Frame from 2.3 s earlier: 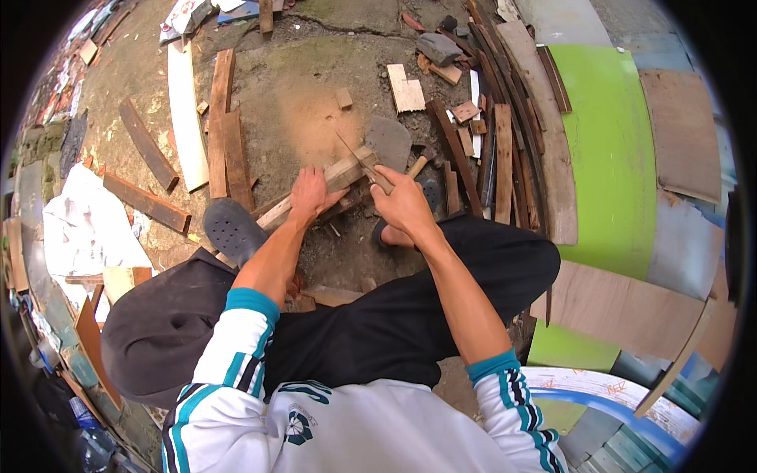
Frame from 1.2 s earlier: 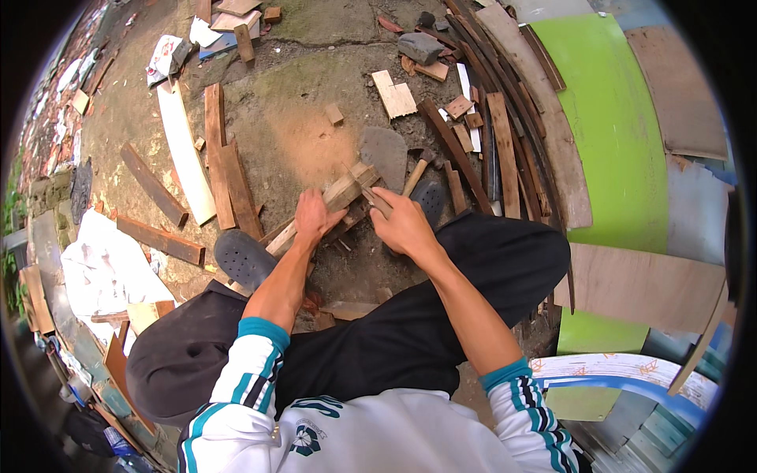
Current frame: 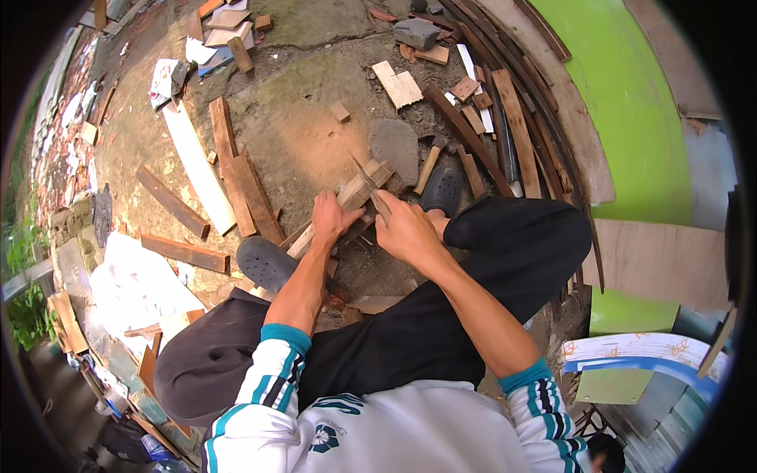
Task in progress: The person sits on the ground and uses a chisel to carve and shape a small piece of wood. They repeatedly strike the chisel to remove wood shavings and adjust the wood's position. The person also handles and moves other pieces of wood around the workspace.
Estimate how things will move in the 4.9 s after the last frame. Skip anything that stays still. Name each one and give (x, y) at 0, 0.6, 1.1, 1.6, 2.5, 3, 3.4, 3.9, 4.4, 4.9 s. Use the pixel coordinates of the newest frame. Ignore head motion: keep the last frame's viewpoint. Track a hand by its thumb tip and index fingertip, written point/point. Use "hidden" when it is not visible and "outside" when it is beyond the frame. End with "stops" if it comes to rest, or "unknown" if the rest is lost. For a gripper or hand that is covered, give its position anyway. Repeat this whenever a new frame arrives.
hand saw with wooden handle: (374, 193) (394, 214) (376, 198) (381, 208) (395, 222) (385, 210) (387, 211) (384, 214) (395, 233) (398, 233)
right hand: (386, 225)/(386, 198) (409, 245)/(406, 215) (390, 225)/(388, 198) (395, 246)/(392, 214) (414, 264)/(409, 229) (392, 254)/(394, 216) (390, 266)/(394, 218) (394, 249)/(395, 210) (411, 271)/(405, 226) (416, 279)/(405, 233)

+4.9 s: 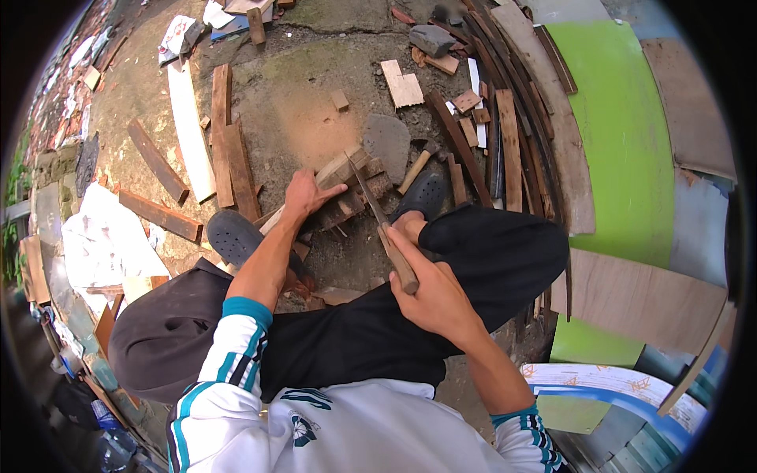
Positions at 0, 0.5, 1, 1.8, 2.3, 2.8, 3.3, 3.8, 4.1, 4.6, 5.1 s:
hand saw with wooden handle: (381, 221) (377, 218) (369, 191) (374, 199) (357, 172) (369, 199) (377, 202) (373, 202) (369, 187) (372, 205) (398, 245)
right hand: (392, 270)/(388, 222) (389, 260)/(383, 210) (385, 241)/(383, 195) (386, 251)/(382, 202) (368, 222)/(369, 181) (379, 246)/(377, 200) (380, 246)/(382, 201) (381, 251)/(381, 205) (380, 227)/(379, 187) (384, 248)/(381, 205) (410, 308)/(410, 253)

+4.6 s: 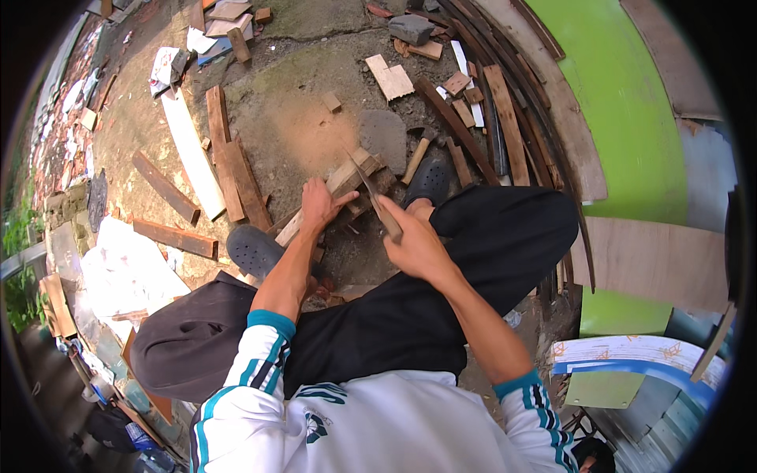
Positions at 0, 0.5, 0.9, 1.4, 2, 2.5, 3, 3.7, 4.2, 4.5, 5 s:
hand saw with wooden handle: (374, 196) (401, 231) (465, 221) (417, 215) (424, 200) (424, 194) (422, 182) (406, 182) (404, 183) (407, 183) (393, 188)
long pale wooden beam: (303, 214) (302, 213) (301, 209) (305, 204) (307, 208) (312, 205) (300, 211) (308, 228) (314, 235) stops
left hand: (357, 194)/(322, 185) (355, 190)/(321, 181) (351, 189)/(324, 174) (352, 187)/(326, 183) (351, 186)/(325, 184) (362, 176)/(339, 163) (351, 178)/(316, 164) (352, 182)/(328, 173) (357, 189)/(337, 178) (355, 183)/(341, 176) (363, 191)/(331, 176)
right hand: (391, 238)/(382, 195) (421, 293)/(415, 237) (482, 285)/(488, 231) (439, 271)/(443, 226) (441, 255)/(446, 213) (439, 241)/(445, 205) (435, 224)/(442, 186) (425, 222)/(429, 185) (426, 222)/(430, 188) (429, 223)/(434, 190) (421, 233)/(422, 198)

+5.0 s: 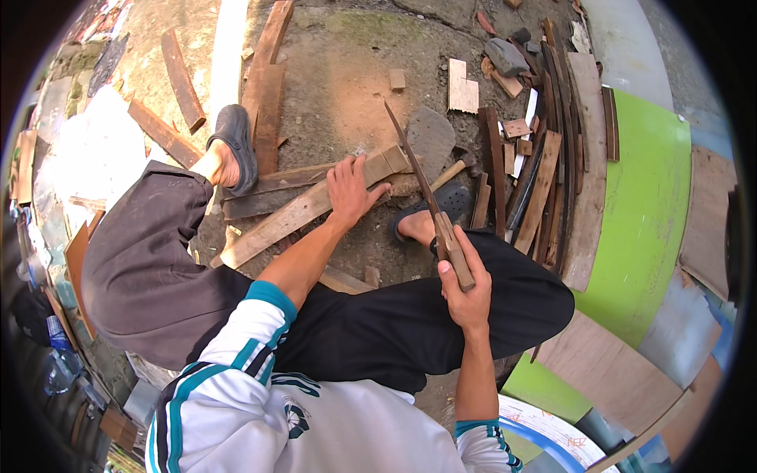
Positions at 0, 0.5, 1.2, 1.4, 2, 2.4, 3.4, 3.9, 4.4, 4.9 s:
hand saw with wooden handle: (433, 207) (422, 215) (413, 226) (409, 224) (407, 243) (402, 227) (391, 200) (391, 196) (412, 211) (399, 204)
long pale wooden beam: (313, 202) (294, 196) (301, 199) (300, 196) (305, 195) (307, 194) (300, 194) (303, 191) (301, 174) (300, 175)
left hand: (385, 183)/(361, 154) (372, 164)/(357, 141) (373, 185)/(353, 158) (376, 181)/(351, 153) (371, 183)/(351, 156) (368, 184)/(352, 155) (362, 179)/(347, 150) stops
right hand: (441, 263)/(455, 230) (431, 266)/(443, 229) (418, 285)/(437, 247) (414, 283)/(433, 245) (410, 303)/(428, 261) (405, 271)/(419, 230) (392, 243)/(403, 204) (393, 231)/(403, 196) (409, 240)/(422, 210) (393, 237)/(409, 204)

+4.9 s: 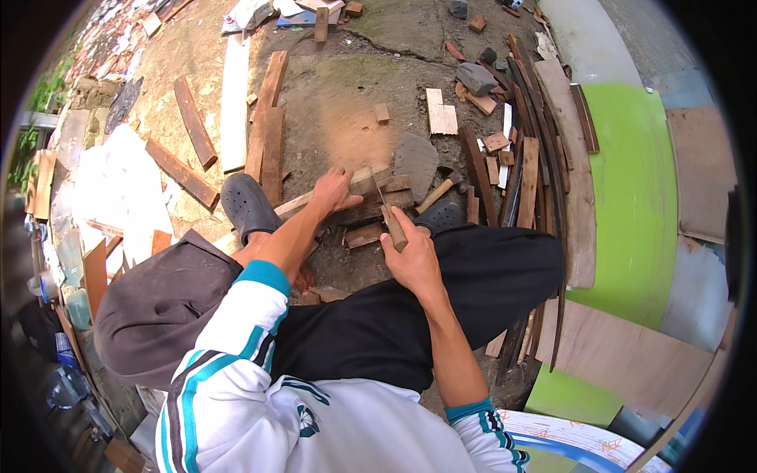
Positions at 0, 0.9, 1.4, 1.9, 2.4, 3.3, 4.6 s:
hand saw with wooden handle: (386, 207) (382, 200) (391, 227) (388, 212) (381, 198) (394, 241) (385, 207)
right hand: (383, 235)/(395, 207) (386, 236)/(394, 208) (390, 262)/(398, 227) (389, 250)/(398, 220) (383, 232)/(392, 206) (393, 282)/(403, 244) (383, 247)/(391, 212)

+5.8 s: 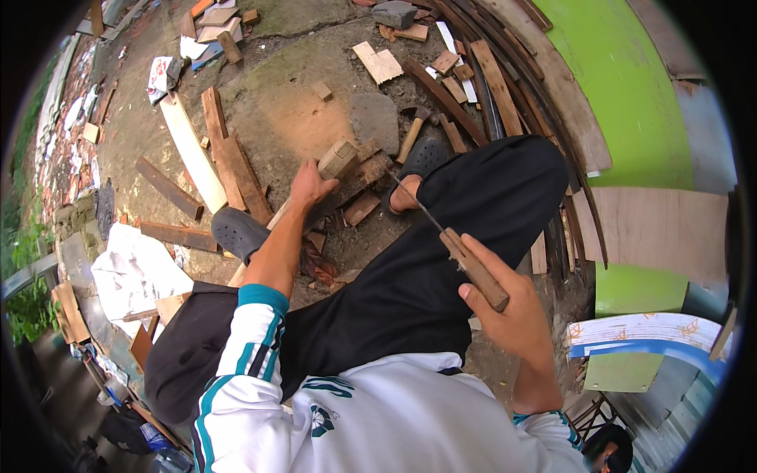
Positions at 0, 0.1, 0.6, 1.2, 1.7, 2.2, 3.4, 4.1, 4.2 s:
hand saw with wooden handle: (442, 232) (453, 208) (422, 151) (386, 142) (379, 147) (365, 145) (326, 153) (313, 148) (312, 149)
long pale wooden beam: (293, 200) (294, 199) (301, 215) (306, 227) (296, 227) (295, 231) (280, 242) (283, 237) (282, 236)
left hand: (336, 182)/(316, 165) (336, 182)/(315, 165) (348, 184)/(315, 161) (356, 189)/(335, 175) (341, 184)/(321, 173) (335, 193)/(325, 186) (355, 213)/(314, 178) (347, 193)/(308, 166) (339, 187)/(309, 167)
right hand: (465, 288)/(469, 238) (472, 270)/(479, 219) (440, 194)/(440, 170) (399, 170)/(395, 153) (388, 173)/(385, 157) (346, 196)/(365, 168) (334, 178)/(333, 179) (328, 171)/(322, 181) (326, 169)/(321, 178)

